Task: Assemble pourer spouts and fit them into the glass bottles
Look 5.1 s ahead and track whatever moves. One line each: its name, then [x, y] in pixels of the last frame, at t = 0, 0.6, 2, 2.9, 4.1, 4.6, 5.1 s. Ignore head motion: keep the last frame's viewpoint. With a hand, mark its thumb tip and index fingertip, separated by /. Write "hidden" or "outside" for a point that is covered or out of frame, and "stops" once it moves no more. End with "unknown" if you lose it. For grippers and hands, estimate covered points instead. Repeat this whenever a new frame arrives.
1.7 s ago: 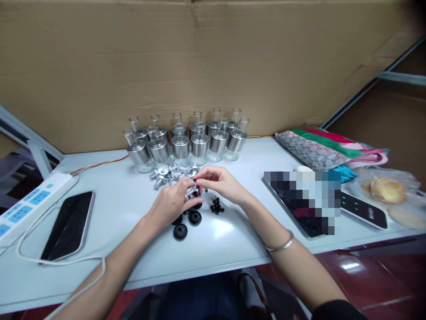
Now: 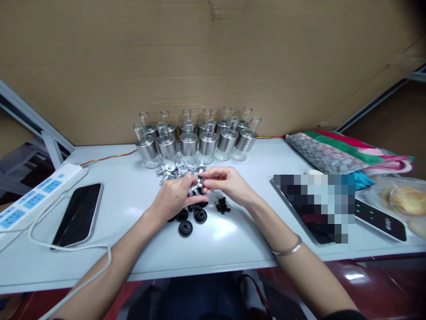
metal pourer spout with black stopper and tip: [198, 186] [197, 185] [202, 182] [250, 146] [227, 167] [227, 148] [219, 157]
glass bottle with steel sleeve: [245, 141] [245, 141] [245, 141] [242, 142] [214, 210] [219, 216] [218, 215]
left hand: [209, 200]/[195, 185] [209, 197]/[194, 188] [203, 189]/[203, 180] [196, 181]/[196, 167] [224, 231]/[230, 218] [231, 239]/[233, 223] [233, 233]/[232, 220]
right hand: [202, 185]/[199, 177] [201, 185]/[201, 179] [206, 178]/[203, 178] [265, 130]/[257, 135] [208, 167]/[211, 170] [230, 144]/[241, 136] [224, 148]/[219, 146]

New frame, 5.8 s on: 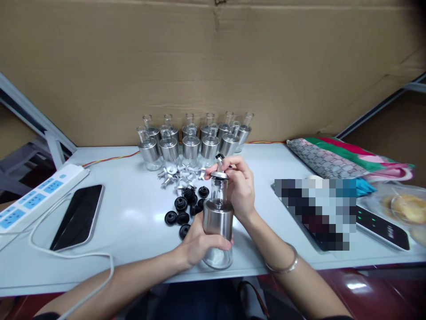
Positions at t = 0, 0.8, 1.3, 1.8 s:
right hand: [224, 170]/[223, 172] [214, 181]/[217, 173] [202, 186]/[217, 173] [210, 186]/[217, 171]

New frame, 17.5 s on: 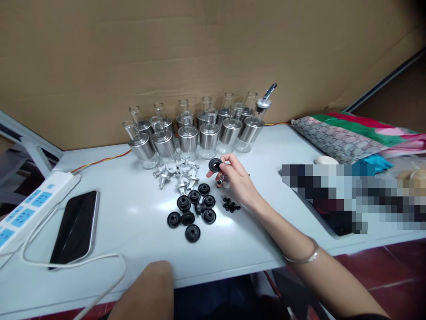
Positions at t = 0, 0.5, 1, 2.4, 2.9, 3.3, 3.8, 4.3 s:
black round stopper: [215, 164] [213, 165] [219, 167] [198, 176] [203, 182] [201, 190] [203, 190] [194, 185]
silver metal spout piece: [222, 182] [221, 181] [227, 187] [213, 170] [212, 179] [211, 184] [209, 186] hidden
right hand: [219, 164]/[222, 166] [219, 163]/[222, 165] [225, 165]/[223, 169] [214, 170]/[211, 165] [211, 178]/[207, 175] [212, 183]/[208, 180] [208, 188]/[205, 183] [202, 186]/[198, 177]

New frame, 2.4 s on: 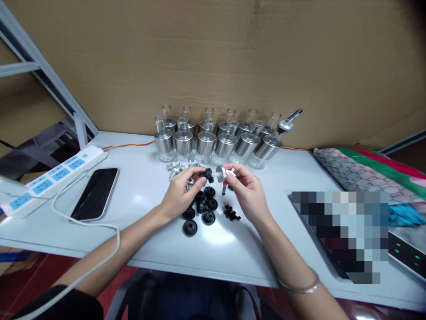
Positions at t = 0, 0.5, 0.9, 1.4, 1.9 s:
black round stopper: [208, 175] [212, 181] [209, 186] [210, 188] [203, 182]
silver metal spout piece: [223, 173] [221, 181] [218, 184] [217, 186] hidden
left hand: [205, 178]/[206, 174] [211, 186]/[208, 178] [209, 190]/[216, 177] [211, 190]/[210, 181] [211, 185]/[203, 175]
right hand: [224, 173]/[222, 169] [220, 179]/[217, 177] [220, 183]/[216, 180] [216, 187]/[214, 183] [210, 184]/[208, 176]

